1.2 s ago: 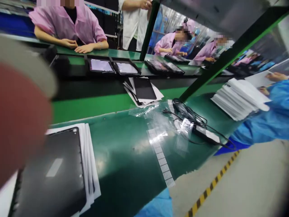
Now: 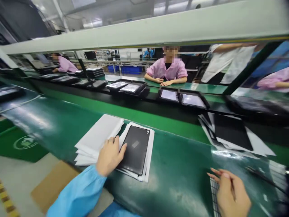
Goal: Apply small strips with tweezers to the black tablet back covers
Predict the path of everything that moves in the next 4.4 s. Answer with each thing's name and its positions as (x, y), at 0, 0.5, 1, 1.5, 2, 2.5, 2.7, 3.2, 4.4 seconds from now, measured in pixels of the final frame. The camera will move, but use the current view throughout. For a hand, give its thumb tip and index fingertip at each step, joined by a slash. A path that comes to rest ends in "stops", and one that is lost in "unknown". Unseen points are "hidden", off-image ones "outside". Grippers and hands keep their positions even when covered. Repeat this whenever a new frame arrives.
black tablet back cover with white sheet: (135, 149) (131, 148) (146, 141) (218, 165) (236, 176) (228, 167) (229, 167) (231, 170) (230, 176)
metal tweezers: (233, 190) (247, 208) outside outside outside outside outside outside outside
left hand: (124, 146)/(121, 141) (123, 141)/(120, 140) (145, 145)/(144, 142) (213, 185)/(204, 187) (215, 186)/(203, 188) (213, 185)/(201, 186) (215, 186)/(201, 186) (215, 186)/(206, 189) (215, 190)/(220, 187)

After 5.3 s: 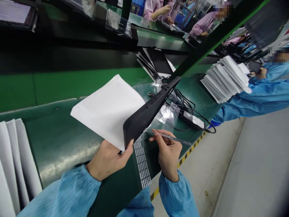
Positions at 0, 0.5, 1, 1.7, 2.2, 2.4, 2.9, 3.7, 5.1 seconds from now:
black tablet back cover with white sheet: (147, 115) (146, 115) (139, 118) (135, 109) (135, 109) (136, 110) (137, 110) stops
metal tweezers: (169, 137) (169, 139) (163, 146) (167, 147) (164, 147) (164, 148) (164, 147) stops
left hand: (132, 143)/(131, 141) (131, 142)/(130, 143) (132, 145)/(135, 144) (129, 137)/(117, 151) (130, 137)/(121, 149) (130, 137)/(121, 149) (129, 138)/(120, 151) (129, 137)/(115, 152) (130, 137)/(117, 151)
right hand: (157, 131)/(156, 132) (155, 132)/(154, 132) (153, 142)/(152, 138) (155, 143)/(164, 141) (152, 147)/(158, 147) (152, 146)/(158, 147) (151, 146)/(157, 147) (151, 144)/(156, 143) (151, 146)/(156, 144)

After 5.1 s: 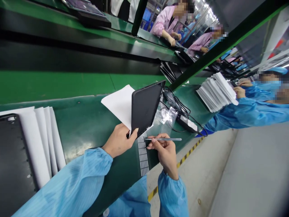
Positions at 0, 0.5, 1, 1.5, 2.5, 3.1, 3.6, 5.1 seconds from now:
black tablet back cover with white sheet: (146, 107) (146, 107) (148, 107) (147, 107) (145, 107) (144, 107) (143, 107) (107, 144)
black tablet back cover with white sheet: (15, 160) (15, 160) (15, 160) (15, 160) (15, 160) (15, 160) (15, 160) outside
metal tweezers: (163, 139) (163, 139) (163, 137) (178, 159) (161, 147) (159, 152) (159, 153) (167, 152)
right hand: (154, 139)/(157, 138) (154, 138)/(157, 138) (154, 137)/(156, 138) (162, 151)/(166, 154) (148, 140)/(152, 143) (145, 145)/(148, 148) (146, 146)/(148, 147) (157, 146)/(152, 151)

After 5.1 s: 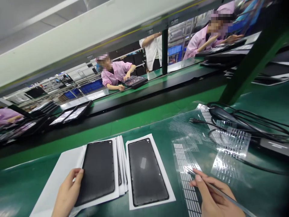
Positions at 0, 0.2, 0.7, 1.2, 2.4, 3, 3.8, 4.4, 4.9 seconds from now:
black tablet back cover with white sheet: (97, 172) (111, 159) (151, 125) (180, 134) (183, 135) stops
metal tweezers: (219, 192) (227, 196) (209, 168) (213, 169) (211, 169) (213, 171) (226, 165) (221, 165) (222, 166)
right hand: (198, 176)/(196, 184) (199, 176)/(196, 183) (196, 164)/(198, 163) (195, 162)/(195, 163) (195, 163)/(196, 165) (195, 163)/(199, 165) (206, 155)/(212, 158) (202, 155)/(207, 159) (204, 156)/(207, 159)

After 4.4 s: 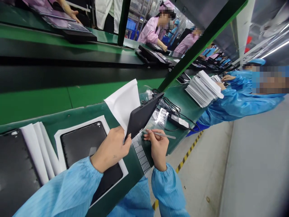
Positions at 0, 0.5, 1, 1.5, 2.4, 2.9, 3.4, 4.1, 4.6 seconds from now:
black tablet back cover with white sheet: (143, 116) (143, 117) (143, 117) (143, 116) (131, 112) (135, 111) (137, 111) (137, 111) (135, 110)
metal tweezers: (160, 134) (160, 135) (160, 134) (158, 135) (161, 136) (154, 136) (154, 135) (155, 135) (152, 142)
left hand: (129, 134)/(122, 144) (129, 134)/(123, 144) (129, 134)/(123, 143) (129, 134)/(123, 143) (125, 130)/(117, 137) (126, 130)/(119, 138) (126, 130)/(121, 137) stops
right hand: (150, 130)/(151, 132) (151, 131)/(152, 132) (150, 131)/(151, 133) (149, 132)/(150, 133) (151, 134)/(157, 130) (145, 136)/(151, 133) (145, 136)/(149, 135) (147, 136)/(150, 136) (142, 138)/(146, 139)

